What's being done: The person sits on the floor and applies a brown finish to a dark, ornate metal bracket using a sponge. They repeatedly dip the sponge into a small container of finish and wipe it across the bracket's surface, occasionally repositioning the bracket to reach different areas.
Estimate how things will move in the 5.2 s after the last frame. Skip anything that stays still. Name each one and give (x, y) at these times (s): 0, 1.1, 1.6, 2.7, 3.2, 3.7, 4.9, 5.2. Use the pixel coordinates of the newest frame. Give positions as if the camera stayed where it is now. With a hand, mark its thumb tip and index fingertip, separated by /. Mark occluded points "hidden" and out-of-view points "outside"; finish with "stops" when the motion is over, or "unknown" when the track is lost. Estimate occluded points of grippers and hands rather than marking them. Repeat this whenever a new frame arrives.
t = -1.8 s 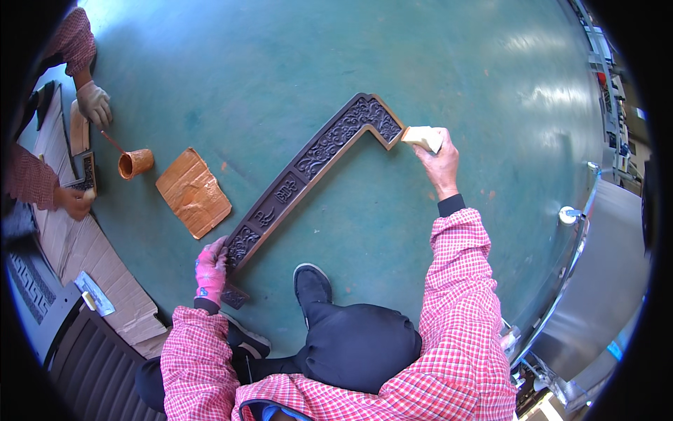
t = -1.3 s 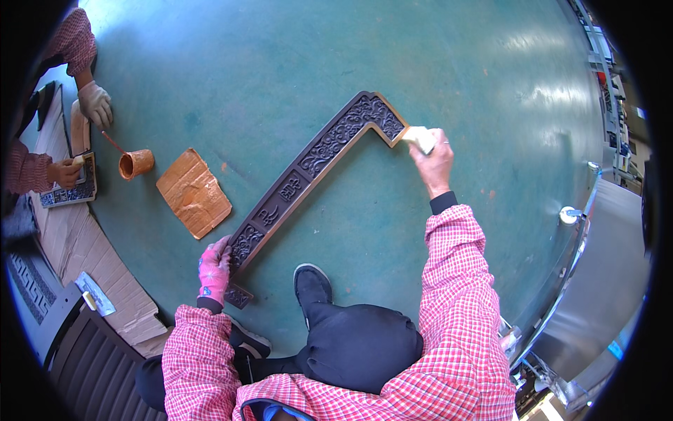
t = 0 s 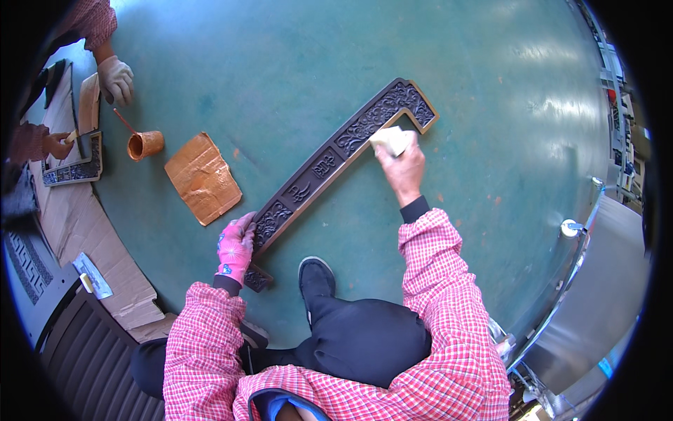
white sponge with stained tip: (391, 139) (288, 200) (216, 193) (372, 184) (343, 200) (303, 236) (279, 261) (272, 262)
left hand: (252, 226)/(252, 213) (192, 249)/(187, 229) (209, 221)/(190, 186) (229, 260)/(228, 244) (234, 255)/(237, 247) stops
right hand: (374, 147)/(395, 139) (284, 209)/(291, 190) (220, 200)/(214, 185) (360, 188)/(381, 182) (330, 204)/(351, 196) (291, 240)/(309, 233) (280, 266)/(279, 254) (276, 264)/(274, 255)

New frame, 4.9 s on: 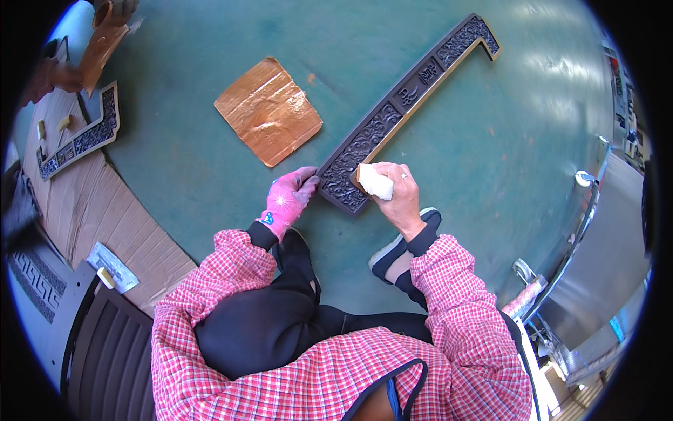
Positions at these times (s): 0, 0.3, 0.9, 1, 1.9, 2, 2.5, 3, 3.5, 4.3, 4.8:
dark ornate metal bracket: (417, 85) (416, 83) (417, 83) (418, 84) (412, 85) (412, 85) (412, 85) (419, 84) (436, 68) stops
white sponge with stained tip: (374, 181) (366, 183) (370, 186) (374, 188) (309, 114) (283, 117) (298, 103) (425, 166) (399, 191) (393, 196) (383, 210)
left hand: (315, 178)/(317, 172) (314, 178)/(316, 173) (315, 179)/(317, 173) (316, 178)/(319, 172) (248, 137)/(237, 94) (254, 142)/(243, 97) (252, 140)/(241, 98) (323, 173)/(323, 182) (339, 147)/(339, 149) (338, 148)/(338, 146) (337, 138)/(337, 131)
right hand: (373, 187)/(378, 171) (368, 186)/(372, 173) (375, 191)/(372, 177) (380, 192)/(375, 178) (308, 123)/(307, 102) (290, 122)/(286, 105) (305, 108)/(305, 93) (416, 174)/(424, 153) (389, 196)/(404, 186) (384, 200)/(398, 193) (374, 214)/(390, 205)

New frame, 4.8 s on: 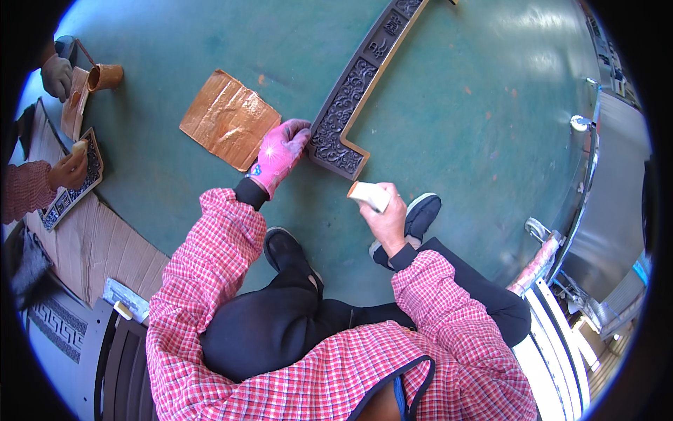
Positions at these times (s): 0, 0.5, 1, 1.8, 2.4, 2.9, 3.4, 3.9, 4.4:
dark ornate metal bracket: (386, 38) (384, 45) (371, 63) (344, 80) (284, 37) outside hidden hidden hidden
white sponge with stained tip: (369, 195) (401, 188) (482, 92) (458, 17) outside outside (325, 132) (327, 359) (168, 314)
left hand: (307, 133)/(307, 127) (360, 60)/(359, 62) (343, 87)/(345, 86) (336, 115)/(331, 95) (305, 151)/(282, 120) (192, 384)/(146, 363) outside outside outside
right hand: (361, 201)/(375, 189) (390, 194)/(407, 183) (472, 96)/(477, 81) (471, 29)/(456, 18) unknown

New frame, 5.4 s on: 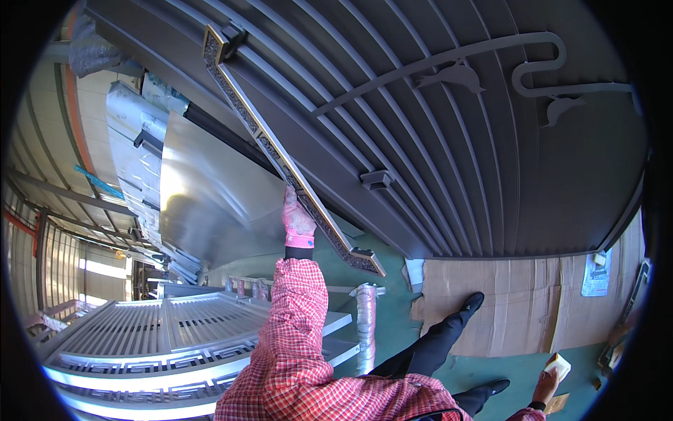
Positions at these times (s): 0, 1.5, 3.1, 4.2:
dark ornate metal bracket: (278, 160) (284, 150) (335, 175) hidden
white sponge with stained tip: (557, 366) (561, 361) (544, 377) outside
left hand: (283, 187)/(293, 181) (288, 166)/(296, 159) (335, 194)/(337, 184) unknown
right hand: (556, 370)/(556, 364) (561, 365)/(562, 361) (539, 381)/(541, 375) outside

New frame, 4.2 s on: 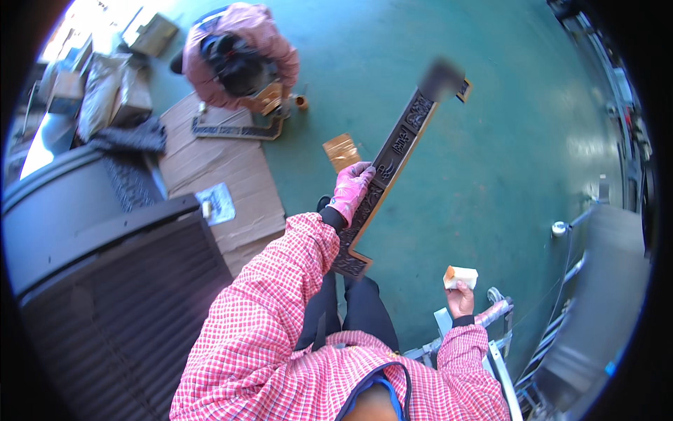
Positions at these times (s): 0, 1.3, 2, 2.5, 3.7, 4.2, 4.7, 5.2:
dark ornate metal bracket: (393, 156) (395, 158) (394, 160) (395, 160) (416, 168) stops
white sponge with stained tip: (461, 278) (441, 218) (443, 213) (444, 214) (411, 207) (370, 160) (358, 159) (398, 181)
copper-stained cardboard square: (342, 153) (342, 153) (342, 153) (342, 153) (342, 153) (347, 157) (352, 158) (359, 159)
left hand: (372, 166)/(372, 162) (391, 176)/(394, 165) (387, 169)/(404, 160) (388, 169)/(404, 160) (377, 160)/(382, 144) (334, 157)/(329, 160) (342, 160)/(338, 162) (356, 145)/(353, 134)
right hand: (457, 283)/(460, 268) (437, 217)/(444, 217) (438, 213)/(445, 212) (439, 214)/(446, 212) (406, 208)/(414, 205) (368, 163)/(373, 157) (358, 163)/(360, 156) (393, 183)/(402, 179)

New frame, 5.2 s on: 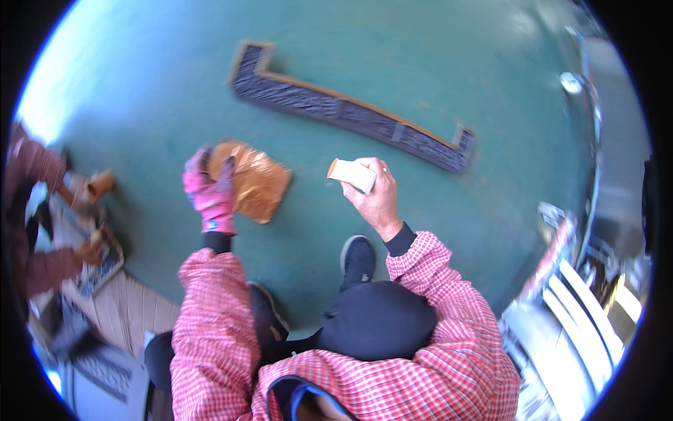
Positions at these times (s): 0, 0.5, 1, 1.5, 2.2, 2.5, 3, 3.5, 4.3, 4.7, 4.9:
dark ornate metal bracket: (369, 121) (365, 123) (360, 123) (361, 124) (363, 134) (363, 133) (371, 130) (374, 125) (385, 133) (413, 144) (413, 147)
white sponge with stained tip: (351, 174) (472, 178) (460, 182) (455, 188) (457, 172) (449, 167) (426, 162) (399, 157) (416, 168) (424, 173) (407, 174)
left hand: (228, 160)/(207, 148) (272, 126)/(295, 81) (273, 121)/(289, 81) (278, 124)/(291, 86) (290, 148)/(293, 113) (290, 149)/(295, 112) (292, 149)/(294, 104) (271, 150)/(257, 108) (261, 128)/(247, 123) (292, 147)/(286, 143) (287, 151)/(284, 148)
right hand: (345, 182)/(357, 166) (464, 180)/(477, 175) (452, 183)/(465, 179) (447, 189)/(460, 183) (449, 168)/(460, 171) (440, 165)/(453, 165) (416, 161)/(430, 162) (387, 154)/(403, 156) (405, 167)/(421, 169) (412, 171)/(427, 174) (396, 172)/(412, 175)

